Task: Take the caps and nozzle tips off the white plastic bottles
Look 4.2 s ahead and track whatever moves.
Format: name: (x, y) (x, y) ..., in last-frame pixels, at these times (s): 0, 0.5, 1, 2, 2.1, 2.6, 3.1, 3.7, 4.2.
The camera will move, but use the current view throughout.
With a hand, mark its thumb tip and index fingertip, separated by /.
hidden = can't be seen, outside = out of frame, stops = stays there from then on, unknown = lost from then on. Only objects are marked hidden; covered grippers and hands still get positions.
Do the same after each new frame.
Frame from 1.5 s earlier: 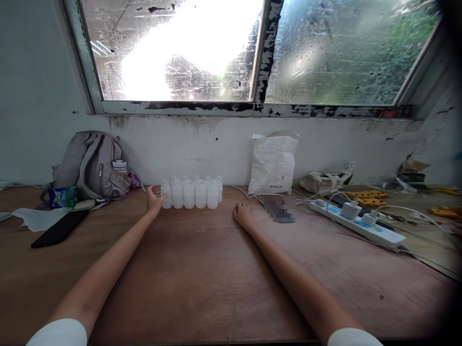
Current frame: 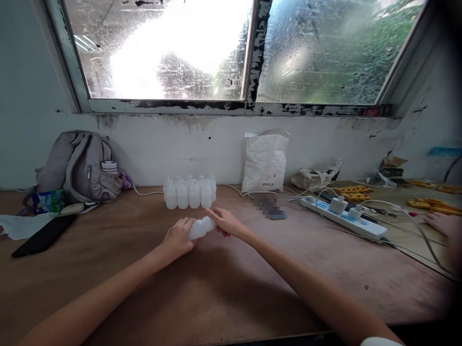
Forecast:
white plastic bottle: (199, 229) (205, 244) (206, 247) (191, 263) (178, 250) (180, 230) (188, 234) (205, 228) (201, 235)
clear plastic cap: (212, 221) (220, 235) (222, 236) (226, 248) (233, 234) (233, 214) (233, 216) (232, 211) (232, 211)
clear nozzle tip: hidden hidden hidden (219, 249) (206, 233) (188, 204) (195, 206) (200, 206) (204, 206)
white screw collar ring: (209, 223) (216, 236) (217, 240) (213, 254) (198, 238) (186, 212) (193, 216) (207, 212) hidden
left hand: (198, 237)/(200, 225) (204, 254)/(209, 234) (208, 260)/(211, 248) (188, 252)/(195, 283) (178, 241)/(189, 268) (182, 223)/(193, 225) (193, 232)/(196, 227) (213, 237)/(214, 233) (203, 239)/(210, 234)
right hand: (207, 210)/(209, 220) (218, 220)/(228, 233) (224, 221)/(232, 237) (235, 237)/(229, 243) (237, 224)/(231, 229) (236, 218)/(231, 205) (229, 215)/(227, 205) (201, 211)/(201, 212) unknown

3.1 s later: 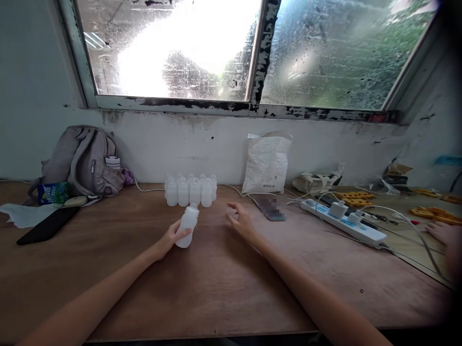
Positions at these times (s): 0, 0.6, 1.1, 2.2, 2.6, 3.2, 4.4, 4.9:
white plastic bottle: (187, 229) (204, 224) (200, 231) (192, 224) (194, 227) (195, 226) (165, 193) (157, 196)
clear nozzle tip: (195, 203) (200, 203) (203, 203) (198, 201) (198, 202) (202, 197) (204, 202) (197, 213)
white screw collar ring: (193, 211) (207, 209) hidden (198, 207) (198, 207) (201, 202) (204, 206) (196, 218)
left hand: (192, 228)/(196, 223) (212, 234)/(212, 231) (201, 235)/(209, 231) (197, 227)/(203, 225) (199, 229)/(204, 227) (201, 231)/(205, 227) (170, 191)/(172, 191) (162, 198)/(155, 191)
right hand: (228, 213)/(227, 204) (201, 208)/(201, 209) unknown

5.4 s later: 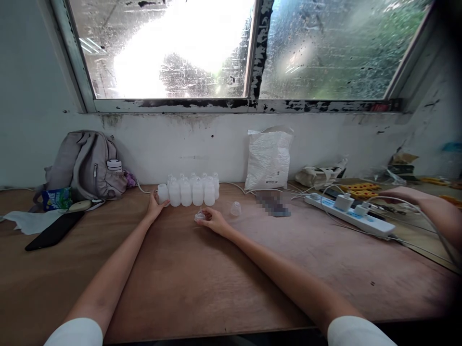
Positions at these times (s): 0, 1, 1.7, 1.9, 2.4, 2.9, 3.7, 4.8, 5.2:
white screw collar ring: (199, 218) (203, 212) (202, 212) (202, 212) (197, 216) (190, 217) (162, 216) (162, 211) (161, 215)
left hand: (169, 199)/(157, 190) (199, 217)/(203, 207) (198, 218)/(203, 209) (199, 218)/(203, 209) (199, 220)/(200, 217) (195, 218)/(194, 215) (169, 217)/(166, 205) (169, 208)/(168, 202) (171, 182)/(172, 175)
right hand: (198, 222)/(199, 213) (201, 217)/(208, 215) (201, 217)/(207, 208) (202, 217)/(206, 206) (206, 212)/(205, 207) (209, 217)/(206, 211) (205, 218)/(202, 213) stops

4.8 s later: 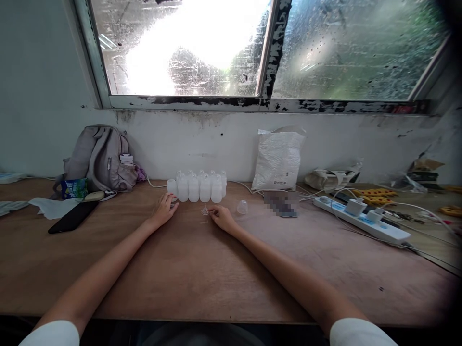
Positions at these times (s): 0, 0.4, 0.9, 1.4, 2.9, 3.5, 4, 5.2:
white plastic bottle: (183, 190) (183, 190) (186, 190) (211, 225) (205, 224) (207, 209) (212, 211) (215, 219)
clear plastic cap: (182, 176) (182, 176) (182, 175) (204, 202) (201, 200) (203, 189) (213, 194) (253, 201)
white screw collar with clear nozzle tip: (182, 180) (182, 180) (183, 179) (206, 208) (202, 207) (204, 196) (213, 199) (215, 205)
left hand: (177, 203)/(177, 197) (180, 178)/(182, 171) (189, 176)/(186, 170) (213, 193)/(211, 195) (207, 191)/(203, 190) (210, 189)/(207, 181) (216, 204)/(215, 201) (219, 213)/(219, 211)
right hand: (212, 214)/(207, 211) (213, 213)/(208, 211) (211, 210)/(208, 206) (208, 217)/(203, 221) (198, 223)/(199, 220) (202, 221)/(205, 207) (212, 223)/(209, 203) (254, 206)/(253, 198)

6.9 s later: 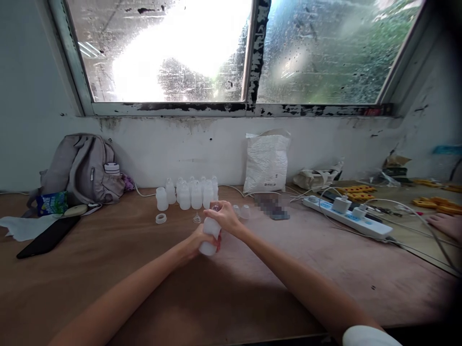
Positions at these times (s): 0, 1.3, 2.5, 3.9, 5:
white plastic bottle: (209, 239) (206, 232) (187, 207) (175, 202) (173, 201)
white screw collar with clear nozzle tip: (214, 217) (202, 209) (205, 214) (203, 224) (202, 224)
left hand: (216, 241)/(220, 235) (211, 235)/(214, 230) (192, 213)/(185, 204) (180, 212)/(178, 213) (175, 217)/(171, 218)
right hand: (206, 210)/(214, 215) (209, 206)/(204, 203) (204, 219)/(205, 212) (202, 230)/(201, 219) (201, 230)/(202, 220)

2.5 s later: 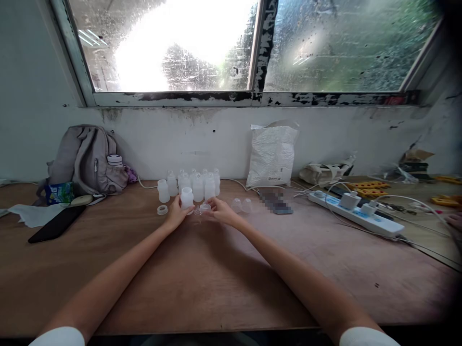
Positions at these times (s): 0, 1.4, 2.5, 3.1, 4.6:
white plastic bottle: (187, 200) (175, 195) stops
white screw collar with clear nozzle tip: (205, 207) (203, 217) (202, 217) (202, 218) (198, 217)
left hand: (192, 206)/(185, 197) (180, 204)/(179, 205) (176, 209)/(172, 211) (174, 210)/(170, 207) (202, 222)/(202, 212)
right hand: (204, 212)/(206, 205) (202, 223)/(202, 212) (201, 223)/(202, 213) (201, 223)/(202, 214) (200, 222)/(202, 217)

